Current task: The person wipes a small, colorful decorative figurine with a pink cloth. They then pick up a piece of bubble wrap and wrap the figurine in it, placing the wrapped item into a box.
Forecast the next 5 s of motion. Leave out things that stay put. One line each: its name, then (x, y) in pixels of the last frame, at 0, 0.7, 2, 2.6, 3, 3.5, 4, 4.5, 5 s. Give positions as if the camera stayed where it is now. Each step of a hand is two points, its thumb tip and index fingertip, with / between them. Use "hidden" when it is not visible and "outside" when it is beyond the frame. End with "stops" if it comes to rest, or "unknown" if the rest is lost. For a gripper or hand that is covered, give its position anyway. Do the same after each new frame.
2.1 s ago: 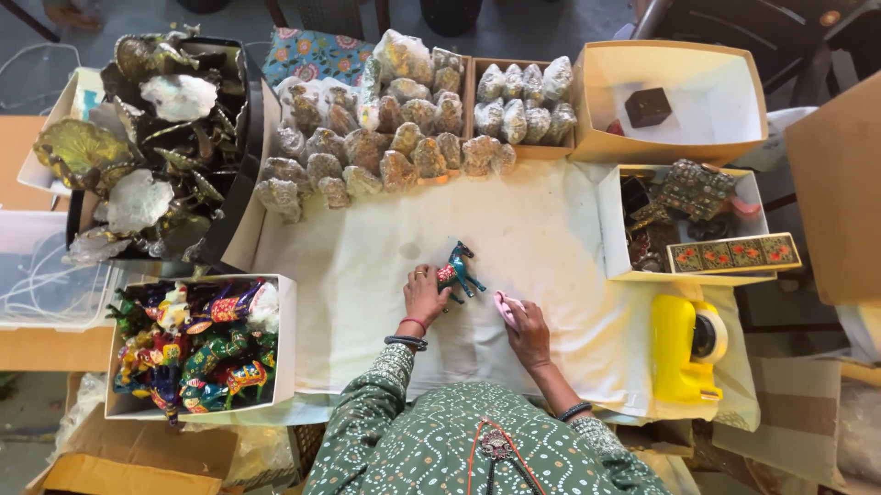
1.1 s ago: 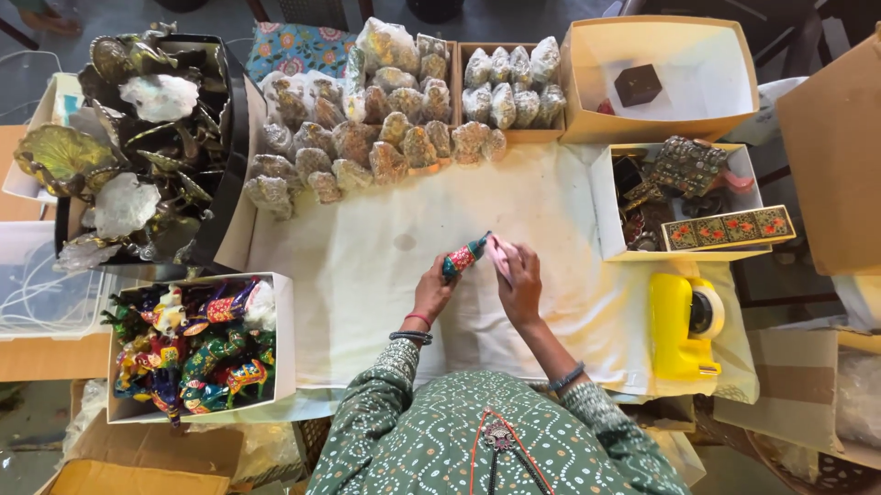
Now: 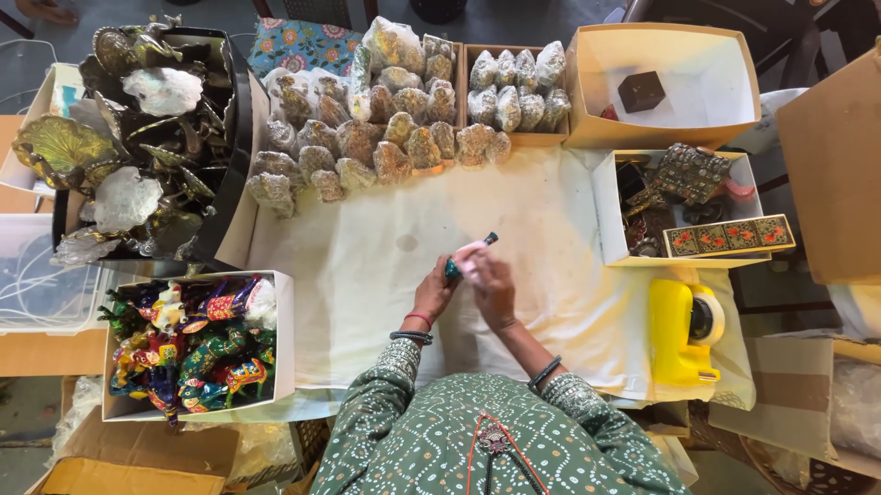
teal painted animal figurine: (464, 260) (464, 261) (445, 264) (446, 274) (452, 272) (451, 264) (454, 263) (472, 247) (471, 254)
pink cloth: (471, 258) (477, 278) (450, 271) (436, 259) (479, 286) (462, 258) (484, 272) (503, 245) (486, 243)
left hand: (462, 277)/(452, 258) (455, 279)/(451, 257) (427, 256)/(454, 256) (415, 260)/(437, 257) (449, 263)/(447, 262) (464, 278)/(449, 259) (466, 271)/(449, 252) (464, 263)/(463, 247) (465, 272)/(460, 265)
right hand: (477, 277)/(471, 257) (480, 287)/(482, 273) (455, 290)/(444, 267) (437, 279)/(434, 256) (482, 303)/(477, 286) (466, 260)/(461, 248) (490, 278)/(486, 262) (519, 241)/(514, 230) (484, 230)/(475, 231)

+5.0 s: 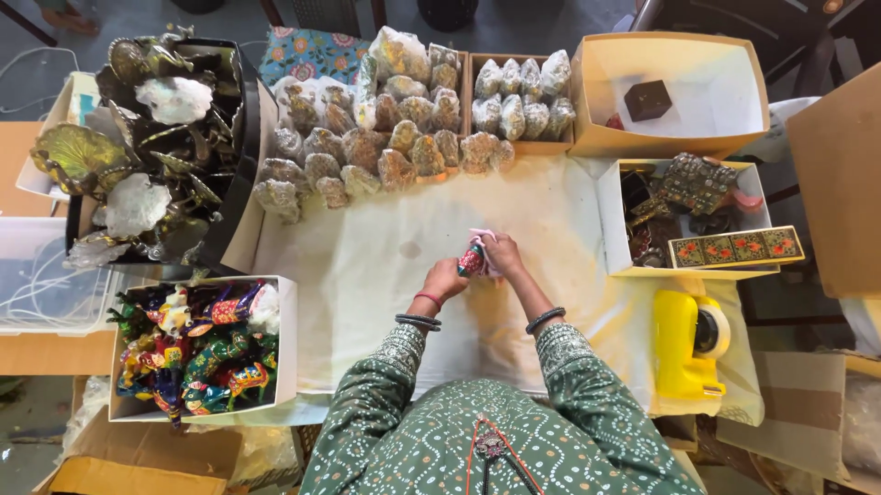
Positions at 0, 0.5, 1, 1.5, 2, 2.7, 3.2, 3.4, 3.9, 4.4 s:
teal painted animal figurine: (471, 258) (465, 263) (468, 254) (470, 253) (469, 253) (456, 263) (469, 260) (457, 259) (450, 257) (452, 242)
pink cloth: (486, 247) (469, 247) (480, 237) (481, 276) (495, 260) (473, 248) (504, 263) (460, 255) (460, 254) (469, 244)
left hand: (465, 276)/(459, 269) (460, 273)/(458, 270) (468, 271)/(459, 266) (465, 270)/(459, 263) (465, 271)/(459, 264) (443, 244)/(435, 251) (440, 234)/(444, 239) (438, 234)/(445, 234) (439, 240)/(442, 234) (431, 272)/(422, 257)
right hand: (484, 235)/(475, 236) (461, 264)/(460, 250) (482, 231)/(474, 228) (478, 272)/(483, 259) (495, 259)/(500, 250) (468, 246)/(475, 240) (504, 249)/(508, 254) (466, 257)/(471, 242) (455, 276)/(454, 242) (457, 256)/(466, 230)

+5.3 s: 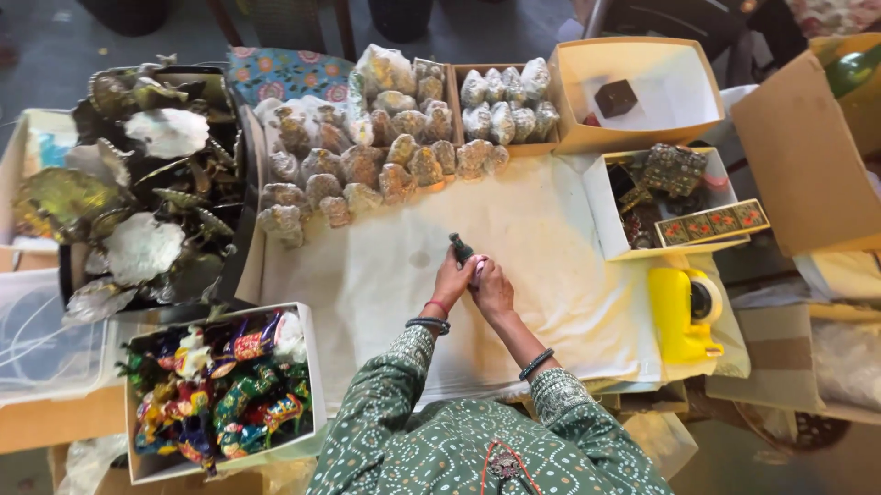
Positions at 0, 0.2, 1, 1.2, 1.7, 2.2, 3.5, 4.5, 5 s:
teal painted animal figurine: (461, 253) (465, 250) (473, 278) (473, 276) (452, 232) (458, 239) (473, 252) stops
pink cloth: (479, 269) (482, 279) (495, 270) (490, 280) (526, 296) (526, 298) (553, 284) (568, 272) (570, 275)
left hand: (477, 254)/(463, 241) (471, 253)/(459, 236) (465, 250)/(467, 237) (469, 248)/(465, 233) (466, 237)/(455, 230) (467, 247)/(442, 229) outside/(660, 455) outside (311, 446)/(293, 445)
right hand: (468, 281)/(487, 262) (472, 291)/(490, 273) (490, 243)/(485, 248) (482, 252)/(476, 252) (528, 279)/(538, 276) (528, 280)/(541, 277) (547, 267)/(563, 274) (562, 260)/(576, 261) (557, 260)/(576, 257)

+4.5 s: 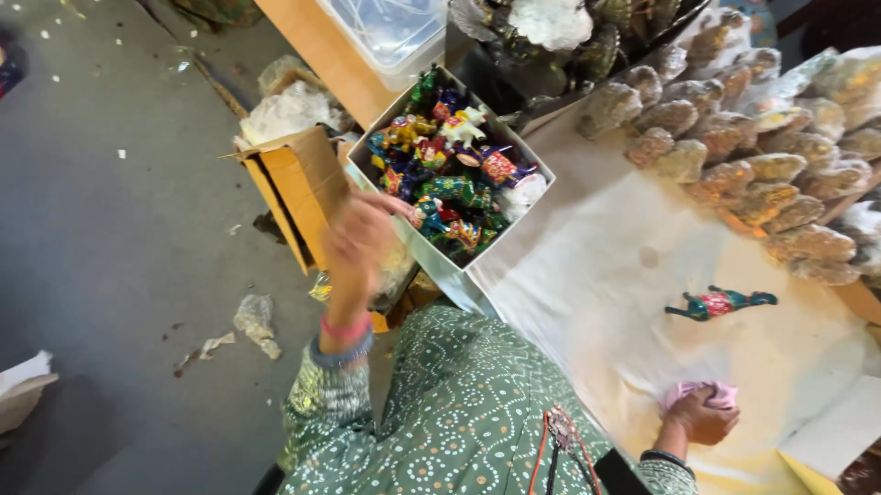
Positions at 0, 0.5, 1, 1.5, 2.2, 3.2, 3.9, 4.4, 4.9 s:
pink cloth: (698, 397) (693, 401) (697, 392) (697, 380) stops
clear bubble wrap sheet: (390, 268) (390, 268) (365, 227) (349, 221) (339, 226) (623, 269) (673, 317) (708, 385) (732, 377)
left hand: (387, 232)/(393, 227) (399, 242)/(391, 227) (348, 219)/(357, 213) (341, 215)/(355, 209) (388, 266)/(343, 233) (331, 213)/(335, 219) (595, 301)/(612, 288) (604, 320)/(606, 310) (597, 271)/(599, 262)
right hand: (710, 386)/(718, 402) (703, 380)/(718, 399) (703, 376)/(713, 387) (686, 315)/(707, 316) (409, 246)/(400, 226) (649, 308)/(645, 298) (642, 340)/(641, 327) (668, 335)/(661, 337) (709, 356)/(708, 342)

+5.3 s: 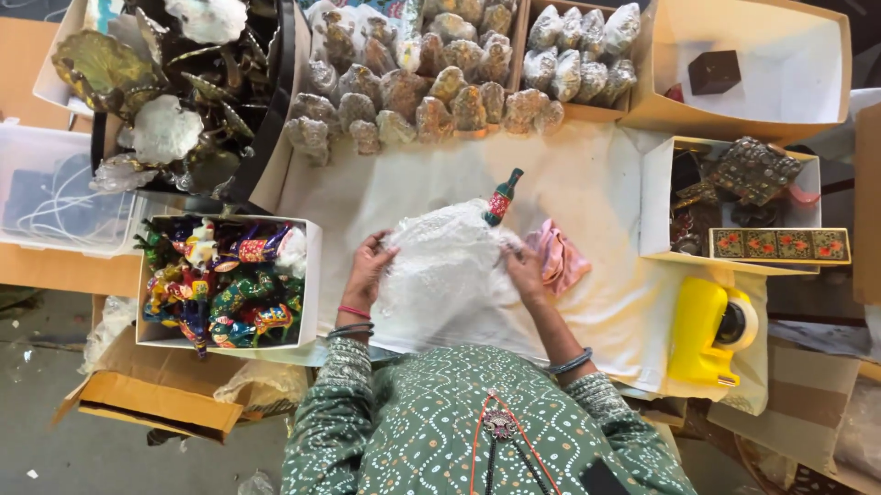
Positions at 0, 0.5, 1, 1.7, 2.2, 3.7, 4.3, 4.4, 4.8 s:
clear bubble wrap sheet: (443, 268) (461, 254) (453, 254) (424, 272) (424, 281) (457, 246) (302, 243) (319, 237) (379, 222)
narrow clear plastic wrap strip: hidden hidden hidden hidden hidden hidden (670, 304) (665, 301) (728, 304)
left hand: (396, 248)/(390, 231) (379, 249)/(367, 241) (414, 244)/(400, 242) (387, 257)/(383, 242) (391, 261)/(390, 245) (439, 285)/(418, 294) (222, 250)/(229, 268) (247, 248)/(254, 269) (354, 240)/(357, 242)
right hand: (502, 247)/(501, 245) (538, 256)/(534, 251) (474, 254)/(468, 234) (424, 249)/(416, 229) (427, 249)/(427, 239) (511, 237)/(515, 237) (745, 317)/(751, 326) (741, 317)/(749, 332) (801, 342)/(808, 348)

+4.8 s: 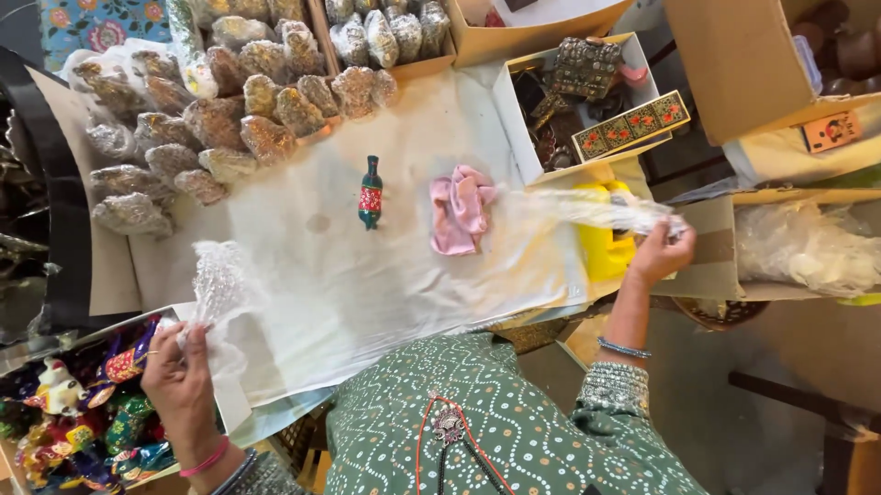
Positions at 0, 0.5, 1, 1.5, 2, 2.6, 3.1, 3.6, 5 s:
teal painted animal figurine: (370, 197) (370, 197) (370, 197) (370, 197) (370, 197) (370, 197) (370, 197) (370, 197) (356, 207)
clear bubble wrap sheet: (220, 296) (283, 310) (288, 324) (311, 320) (343, 262) (353, 217) (371, 211) (367, 214) (354, 209)
narrow clear plastic wrap strip: (592, 210) (569, 187) (549, 182) (544, 200) stops
left hand: (197, 330)/(205, 328) (254, 318)/(262, 313) (255, 322)/(261, 304) (270, 314)/(278, 288) (265, 279)/(265, 270) (268, 254)/(249, 220) (323, 303)/(289, 286) (355, 250)/(343, 243) (371, 229)/(337, 204)
right hand: (658, 216)/(665, 218) (538, 209)/(552, 188) (541, 191)/(548, 186) (344, 266)/(324, 246) (412, 219)/(406, 204) (426, 204)/(423, 156) (369, 158)/(336, 131) (365, 156)/(350, 137) (337, 183)/(326, 175)

